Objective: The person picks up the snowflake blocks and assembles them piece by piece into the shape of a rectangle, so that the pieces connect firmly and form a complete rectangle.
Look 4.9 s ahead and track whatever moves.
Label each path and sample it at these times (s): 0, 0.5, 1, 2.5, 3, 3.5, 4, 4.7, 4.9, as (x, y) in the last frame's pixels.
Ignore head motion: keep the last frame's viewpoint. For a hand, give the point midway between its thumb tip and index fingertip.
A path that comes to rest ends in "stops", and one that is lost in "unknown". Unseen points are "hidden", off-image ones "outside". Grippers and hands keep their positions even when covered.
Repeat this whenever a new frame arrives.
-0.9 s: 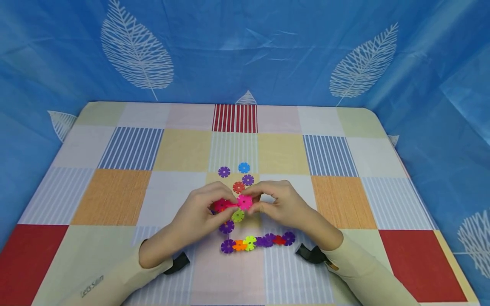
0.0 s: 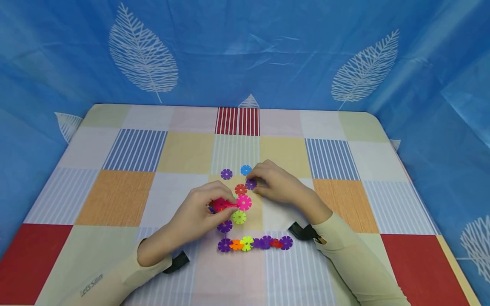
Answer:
multicolored snowflake block assembly: (236, 235) (235, 235) (235, 233) (235, 235) (233, 239) (229, 242) (227, 240) (220, 236) (219, 237)
pink snowflake block: (243, 202) (243, 201) (241, 198) (243, 200) (240, 206) (241, 209) (237, 204) (229, 199) (229, 199)
purple snowflake block: (251, 184) (255, 187) (259, 190) (256, 198) (251, 205) (251, 207) (248, 202) (241, 198) (241, 197)
left hand: (237, 210) (237, 209) (235, 207) (239, 203) (243, 208) (243, 212) (240, 206) (233, 200) (233, 201)
right hand: (251, 185) (255, 188) (258, 193) (259, 201) (255, 207) (255, 211) (250, 206) (241, 190) (240, 192)

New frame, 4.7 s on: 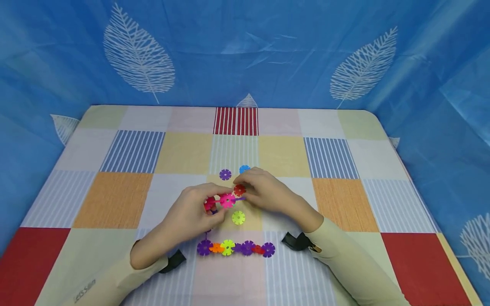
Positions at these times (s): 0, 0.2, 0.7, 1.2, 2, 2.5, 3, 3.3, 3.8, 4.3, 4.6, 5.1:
pink snowflake block: (227, 201) (227, 200) (226, 204) (224, 204) (224, 210) (223, 208) (223, 207) (223, 207) (222, 210) (219, 213) (219, 212) (218, 207)
purple snowflake block: (239, 199) (239, 199) (237, 199) (237, 202) (237, 208) (236, 206) (236, 205) (237, 205) (238, 209) (238, 214) (237, 212) (232, 206)
red snowflake block: (240, 190) (239, 191) (244, 194) (252, 196) (254, 198) (257, 200) (258, 194) (255, 198) (252, 206) (250, 211) (248, 209) (243, 202)
left hand: (231, 202) (231, 203) (233, 204) (237, 206) (237, 214) (237, 211) (237, 210) (238, 210) (241, 214) (240, 218) (239, 216) (235, 211)
right hand: (239, 191) (238, 193) (244, 197) (249, 199) (255, 200) (254, 200) (257, 197) (255, 202) (252, 211) (249, 217) (247, 216) (249, 186)

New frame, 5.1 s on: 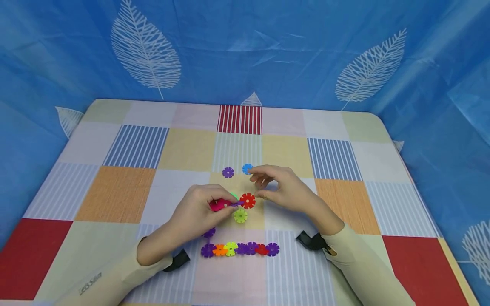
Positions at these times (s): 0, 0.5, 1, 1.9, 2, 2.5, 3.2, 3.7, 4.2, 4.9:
pink snowflake block: (222, 204) (223, 203) (223, 205) (222, 213) (222, 213) (223, 213) (229, 213) (228, 211) stops
purple snowflake block: (236, 204) (235, 203) (235, 205) (232, 214) (232, 213) (233, 211) (239, 209) stops
red snowflake block: (247, 201) (247, 200) (246, 202) (244, 211) (244, 211) (244, 207) (250, 204) stops
blue snowflake block: (247, 169) (248, 168) (252, 174) (259, 194) (259, 197) (260, 204) (262, 201) (262, 199) (261, 200) (264, 197)
left hand: (239, 208) (238, 208) (238, 210) (244, 217) (245, 216) (247, 209) (254, 205) stops
right hand: (253, 185) (249, 168) (253, 175) (257, 197) (257, 200) (260, 208) (261, 204) (261, 203) (262, 201) (265, 199)

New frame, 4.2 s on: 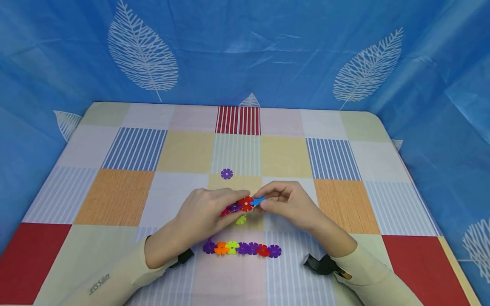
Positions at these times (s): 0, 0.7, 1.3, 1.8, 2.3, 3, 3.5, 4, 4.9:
red snowflake block: (246, 204) (246, 203) (246, 204) (246, 205) (242, 206) (236, 202) (236, 207) stops
purple snowflake block: (227, 173) (227, 173) (227, 173) (227, 173) (227, 173) (227, 173) (227, 173) (230, 175) (251, 179)
left hand: (249, 206) (249, 205) (249, 206) (251, 207) (250, 208) (245, 208) (246, 214) (246, 216) (246, 212)
right hand: (260, 202) (263, 200) (258, 207) (261, 205) (257, 204) (256, 196) (238, 175) (230, 176) (254, 181)

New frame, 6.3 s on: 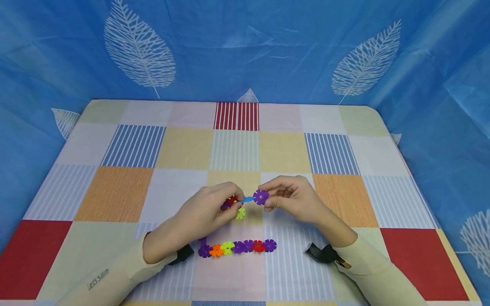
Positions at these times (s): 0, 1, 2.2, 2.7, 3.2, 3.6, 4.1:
multicolored snowflake block assembly: (217, 241) (214, 233) (213, 237) (211, 238) (224, 238) (236, 238) (250, 232)
pink snowflake block: hidden hidden hidden hidden hidden (217, 222) (229, 224)
purple snowflake block: (224, 207) (213, 195) hidden hidden hidden hidden hidden
red snowflake block: (231, 201) (224, 190) (218, 196) (217, 199) (219, 195) (227, 198) (232, 200)
blue snowflake block: (247, 200) (237, 189) (230, 195) (230, 200) (230, 191) (236, 192) (236, 190)
purple snowflake block: (260, 197) (250, 187) (243, 191) (241, 197) (239, 184) (244, 183) (239, 180)
neon yellow snowflake block: (240, 213) (240, 213) (240, 213) (242, 212) (260, 200) (266, 190) (266, 181)
left hand: (243, 203) (235, 193) (241, 193) (240, 198) (238, 188) stops
right hand: (265, 200) (250, 187) (248, 196) (243, 215) (262, 203) (267, 193) (267, 185)

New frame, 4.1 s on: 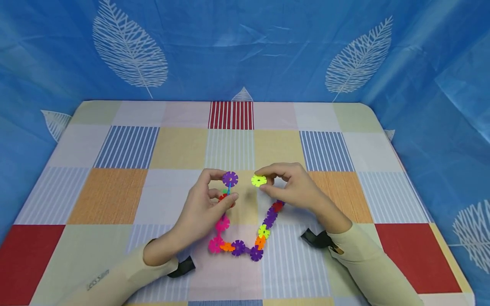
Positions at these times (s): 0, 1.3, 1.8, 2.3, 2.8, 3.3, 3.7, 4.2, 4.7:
pink snowflake block: (223, 224) (227, 236) (226, 237) (221, 237) stops
red snowflake block: (225, 200) (232, 215) (231, 216) (224, 215) (222, 216) stops
blue snowflake block: (229, 190) (237, 204) (234, 204) (227, 205) (225, 206) (225, 205) (226, 206) (226, 208) hidden
purple snowflake block: (230, 179) (236, 192) (234, 192) (229, 194) (226, 194) stops
neon yellow snowflake block: (259, 180) (249, 192) (246, 193) (240, 194) (237, 196) (237, 196) (238, 196) (238, 195) (238, 200)
green snowflake block: (226, 193) hidden hidden hidden hidden (236, 200) (251, 192) (256, 197) (253, 199)
left hand: (234, 187) (239, 195) (238, 196) (233, 196) (230, 196) (231, 196) (231, 197) (232, 200) (236, 201)
right hand: (261, 184) (252, 194) (247, 194) (243, 179) (227, 197) (240, 197) (253, 195) (257, 199) (255, 200)

